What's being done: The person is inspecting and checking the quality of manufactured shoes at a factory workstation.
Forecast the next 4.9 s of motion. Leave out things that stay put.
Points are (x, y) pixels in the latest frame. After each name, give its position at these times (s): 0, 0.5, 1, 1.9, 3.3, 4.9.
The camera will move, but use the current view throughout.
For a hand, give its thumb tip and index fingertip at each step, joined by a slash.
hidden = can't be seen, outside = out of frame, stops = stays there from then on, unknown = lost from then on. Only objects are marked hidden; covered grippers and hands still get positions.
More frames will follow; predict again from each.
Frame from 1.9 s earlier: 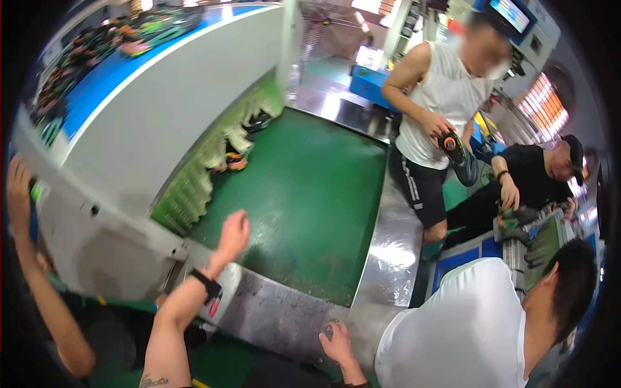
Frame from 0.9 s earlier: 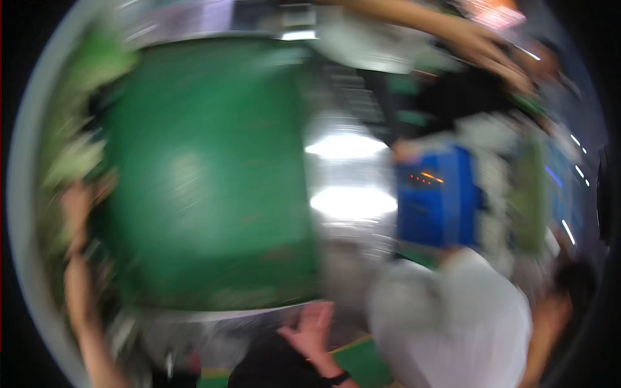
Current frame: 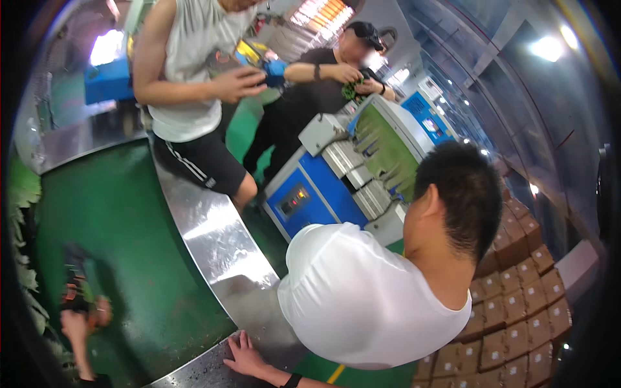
black and green dial sneaker: (74, 281) (222, 363) (237, 375) outside outside outside
black and green dial sneaker: (92, 289) (252, 350) (259, 365) stops
left hand: (81, 318)/(76, 313) (260, 377)/(250, 384) outside outside outside outside
right hand: (223, 361)/(229, 331) (254, 373)/(257, 344) outside/(243, 365) outside outside outside

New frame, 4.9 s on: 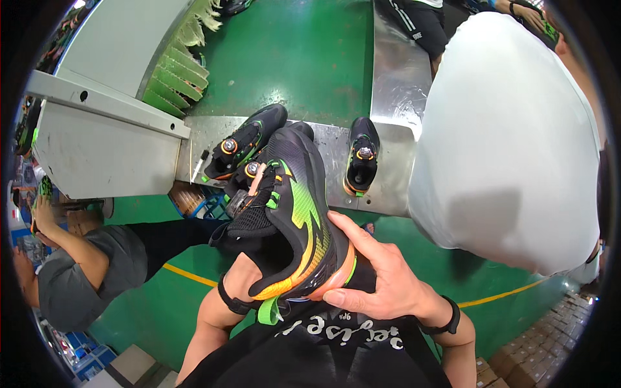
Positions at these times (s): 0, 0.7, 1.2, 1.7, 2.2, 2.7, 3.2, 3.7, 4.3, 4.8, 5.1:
black and green dial sneaker: (289, 218) (294, 194) (313, 182) (304, 183) (297, 190) (306, 196) (277, 183) (323, 165) (330, 150) stops
black and green dial sneaker: (362, 155) (362, 155) (362, 155) (362, 155) (362, 155) (362, 155) (362, 155) (362, 155) (364, 146) (353, 205) (296, 233)
left hand: (277, 225)/(318, 222) (250, 150)/(288, 152) (341, 247)/(312, 176) (332, 273)/(310, 187) (324, 275)/(294, 191) (285, 213)/(289, 179) (252, 173)/(280, 145) (301, 205)/(297, 182) (298, 213)/(293, 196) (285, 197)/(276, 153) (225, 208)/(312, 155)
right hand: (327, 301)/(334, 217) (349, 256)/(338, 203) (388, 259)/(384, 228) (366, 275)/(375, 255) (357, 285)/(355, 273) (337, 279)/(339, 247) (320, 297)/(323, 257) (316, 222)/(324, 211) (347, 171)/(375, 149) (363, 260)/(381, 222) (346, 286)/(351, 260)

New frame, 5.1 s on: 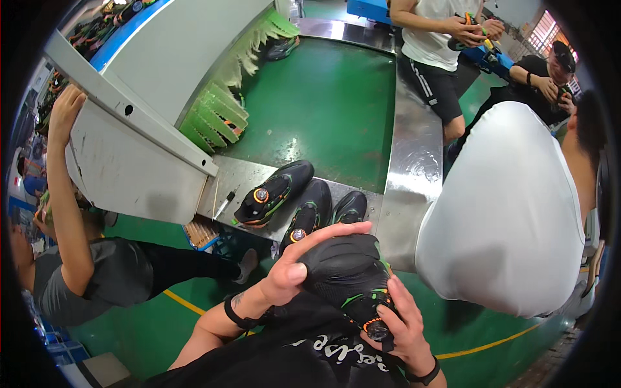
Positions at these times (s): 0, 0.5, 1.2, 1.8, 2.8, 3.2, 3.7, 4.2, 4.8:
black and green dial sneaker: (351, 283) (352, 285) (356, 285) (371, 253) (364, 269) (384, 263) (412, 250) (407, 267) (383, 277)
left hand: (301, 262)/(357, 224) (305, 275)/(350, 246) (288, 288)/(348, 244) (304, 254)/(323, 209) (365, 278)/(370, 258) (368, 273)/(371, 256) (393, 291)/(386, 265) (388, 281)/(378, 259) (400, 286)/(375, 226)
right hand: (365, 327)/(375, 305) (379, 332)/(370, 326) (378, 330)/(372, 326) (370, 311)/(364, 290) (392, 278)/(390, 244) (401, 270)/(385, 240) (406, 283)/(414, 247) (413, 280)/(405, 244) (406, 290)/(397, 252)

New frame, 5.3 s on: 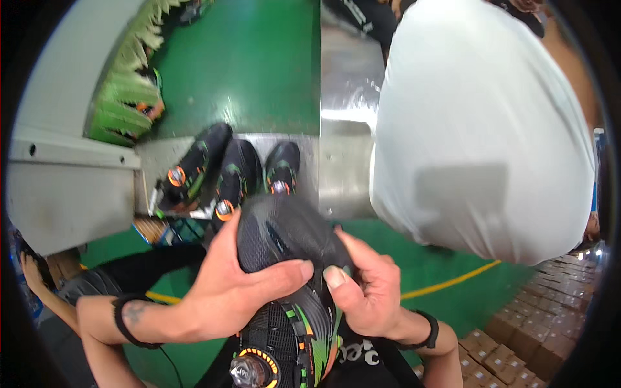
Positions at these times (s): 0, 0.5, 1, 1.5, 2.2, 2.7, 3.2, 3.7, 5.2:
black and green dial sneaker: (286, 291) (298, 288) (286, 286) (287, 284) (289, 304) (293, 304) (301, 296) (300, 292) (314, 305)
left hand: (314, 272)/(294, 219) (320, 287)/(307, 222) (308, 256)/(295, 213) (309, 257)/(300, 232) (314, 288)/(292, 223) (324, 301)/(294, 217) (325, 302)/(299, 209) (326, 298)/(300, 205) (318, 337)/(291, 247)
right hand: (330, 275)/(328, 224) (341, 291)/(348, 230) (339, 275)/(323, 220) (323, 270)/(330, 225) (343, 292)/(322, 237) (355, 293)/(325, 241) (361, 286)/(330, 236) (355, 282)/(335, 230) (344, 228)/(317, 225)

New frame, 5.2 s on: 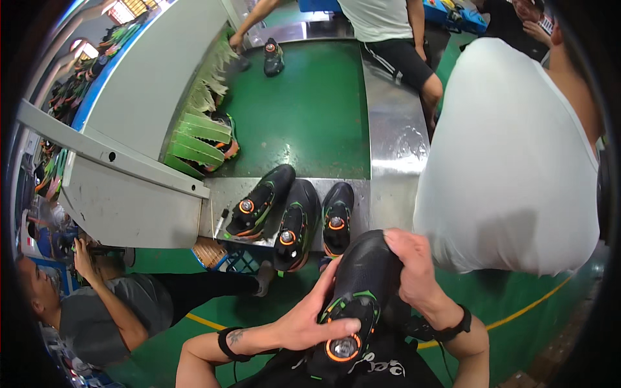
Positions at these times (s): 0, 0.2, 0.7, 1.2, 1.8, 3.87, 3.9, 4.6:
black and green dial sneaker: (337, 218) (337, 218) (337, 218) (348, 251) (321, 290) (480, 343) (484, 343) hidden
black and green dial sneaker: (357, 301) (345, 275) (373, 219) (389, 233) (382, 262) (476, 342) (483, 342) hidden
black and green dial sneaker: (258, 202) (258, 202) (258, 202) (258, 202) (258, 202) (421, 311) (431, 315) (597, 178)
black and green dial sneaker: (295, 225) (295, 225) (295, 225) (295, 225) (295, 225) (462, 340) (472, 341) hidden
left hand: (357, 329)/(343, 257) (343, 274)/(332, 245) (361, 267)/(353, 247) (338, 265)/(332, 244) (319, 308)/(323, 273) (391, 354)/(392, 348) (405, 354)/(406, 349) unknown
right hand: (383, 237)/(363, 237) (381, 270)/(388, 228) (365, 251)/(390, 225) (393, 239)/(406, 229) (384, 295)/(409, 283) (459, 368)/(466, 355) (466, 367)/(471, 356) unknown

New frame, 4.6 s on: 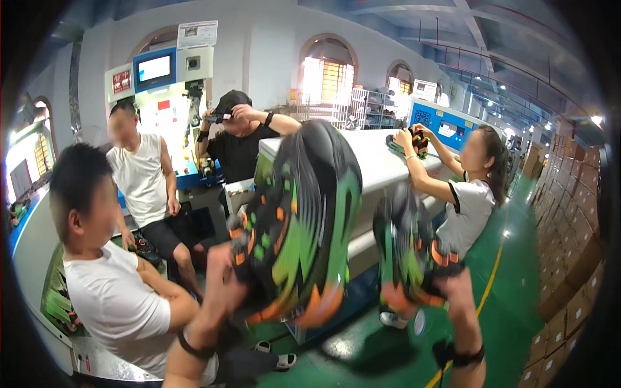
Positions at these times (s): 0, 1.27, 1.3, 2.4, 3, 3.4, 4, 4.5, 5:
black and green dial sneaker: (400, 252) (412, 149) (412, 149) hidden hidden hidden hidden hidden hidden
black and green dial sneaker: (427, 247) (430, 144) (430, 144) hidden hidden hidden hidden hidden hidden
black and green dial sneaker: hidden hidden hidden hidden (65, 298) (69, 302) (85, 319) (104, 343) (104, 341)
black and green dial sneaker: (77, 311) (77, 311) (77, 311) (77, 311) (77, 311) (83, 312) (104, 331) (131, 355) (126, 348)
left hand: (258, 262)/(256, 256) (359, 191)/(358, 184) (353, 220)/(350, 212) outside (76, 319)/(73, 318) (79, 322)/(75, 326) (90, 341)/(89, 342) (121, 378)/(121, 374) (115, 368)/(115, 359)
right hand: (432, 277)/(430, 257) (340, 138)/(337, 133) (334, 184)/(328, 174) outside (145, 369)/(155, 361) (140, 370)/(153, 371) (117, 346)/(131, 345) (129, 369)/(138, 355) (114, 354)/(121, 338)

